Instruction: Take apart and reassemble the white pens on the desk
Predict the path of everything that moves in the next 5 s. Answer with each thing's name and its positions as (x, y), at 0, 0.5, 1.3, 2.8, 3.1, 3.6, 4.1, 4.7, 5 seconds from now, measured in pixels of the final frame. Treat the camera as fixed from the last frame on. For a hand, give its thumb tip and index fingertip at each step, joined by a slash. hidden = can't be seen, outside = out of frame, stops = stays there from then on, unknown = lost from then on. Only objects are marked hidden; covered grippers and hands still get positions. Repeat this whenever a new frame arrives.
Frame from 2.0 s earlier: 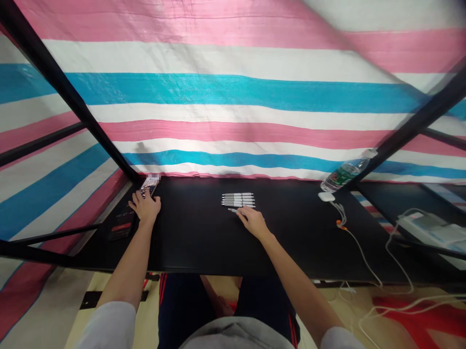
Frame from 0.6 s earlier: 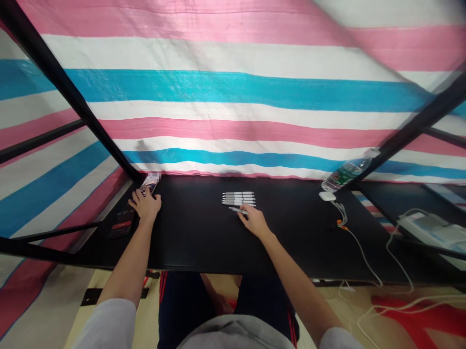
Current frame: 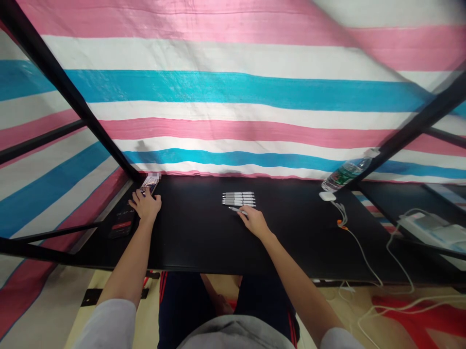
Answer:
left hand: (156, 195)/(148, 188) (159, 195)/(161, 187) (233, 207)/(234, 206) (229, 201)/(226, 209) (229, 201)/(226, 211) (229, 201)/(225, 212) (233, 204)/(232, 203) (231, 203)/(226, 213) (232, 205)/(231, 207)
right hand: (239, 212)/(238, 213) (239, 211)/(237, 210) (241, 211)/(236, 206) (250, 204)/(248, 205) (246, 208)/(242, 208) (244, 212)/(240, 205) (245, 210)/(242, 209) (243, 212)/(238, 210) (241, 212)/(237, 210)

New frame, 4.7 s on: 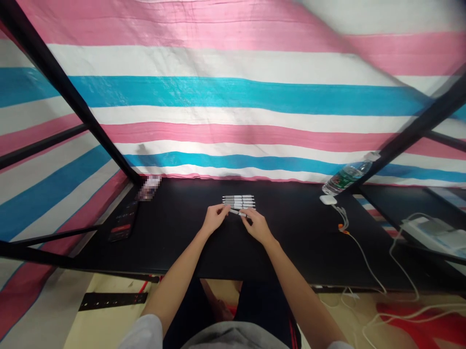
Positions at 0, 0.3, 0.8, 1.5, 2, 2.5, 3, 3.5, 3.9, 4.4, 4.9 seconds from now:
white pen with grey grip: (240, 214) (240, 212) (238, 215) (241, 214) (241, 209) (240, 212) (244, 212) (254, 210) (251, 208) (248, 210) (247, 212)
left hand: (230, 206)/(226, 217) (232, 208)/(231, 211) (231, 210)/(226, 219) (229, 207)/(226, 213) (211, 197)/(213, 204) (232, 209)/(231, 211) (223, 201)/(222, 204) (223, 201)/(221, 204) (224, 202)/(222, 205) (224, 203)/(222, 205) (220, 200)/(220, 202)
right hand: (243, 216)/(238, 213) (241, 215)/(237, 213) (239, 215)/(235, 212) (241, 215)/(235, 210) (244, 213)/(238, 209) (241, 215)/(234, 211) (242, 214)/(241, 209) (255, 203)/(247, 200) (247, 208)/(251, 207) (245, 211)/(246, 210) (244, 212)/(241, 207)

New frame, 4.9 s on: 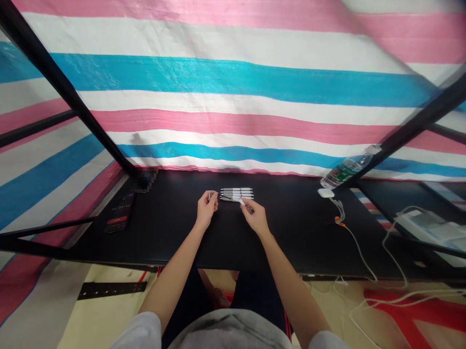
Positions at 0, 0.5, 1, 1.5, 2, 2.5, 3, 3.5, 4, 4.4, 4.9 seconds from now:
left hand: (219, 192)/(218, 195) (219, 193)/(219, 195) (231, 204)/(230, 207) (232, 204)/(228, 211) (231, 203)/(230, 202) (223, 195)/(221, 203) (225, 196)/(223, 199) (228, 199)/(226, 199) (230, 204)/(230, 203) (230, 202)/(229, 200) (223, 197)/(222, 195)

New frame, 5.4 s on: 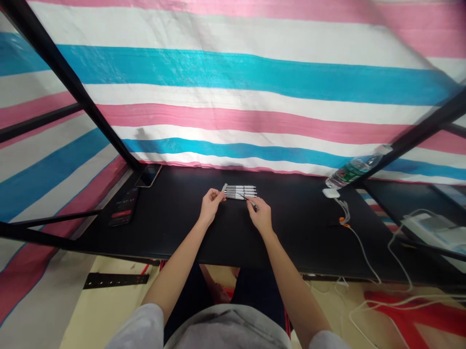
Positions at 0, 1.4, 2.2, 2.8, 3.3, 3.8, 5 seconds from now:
left hand: (224, 191)/(219, 196) (227, 194)/(225, 191) (224, 191)/(225, 191) (226, 193)/(224, 191) (230, 196)/(229, 194) (232, 199)/(231, 196) (231, 196)/(230, 199)
right hand: (249, 200)/(244, 197) (249, 201)/(243, 198) (249, 201)/(244, 198) (248, 201)/(243, 198) (246, 203)/(240, 200) (244, 205)/(242, 203) (240, 207)/(240, 201)

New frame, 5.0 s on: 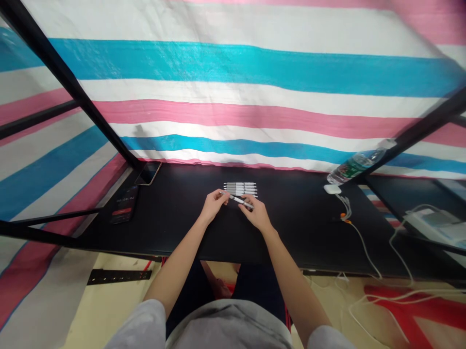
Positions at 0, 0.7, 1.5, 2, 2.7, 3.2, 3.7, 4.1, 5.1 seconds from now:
right hand: (241, 204)/(240, 198) (251, 194)/(250, 194) (254, 192)/(253, 194) stops

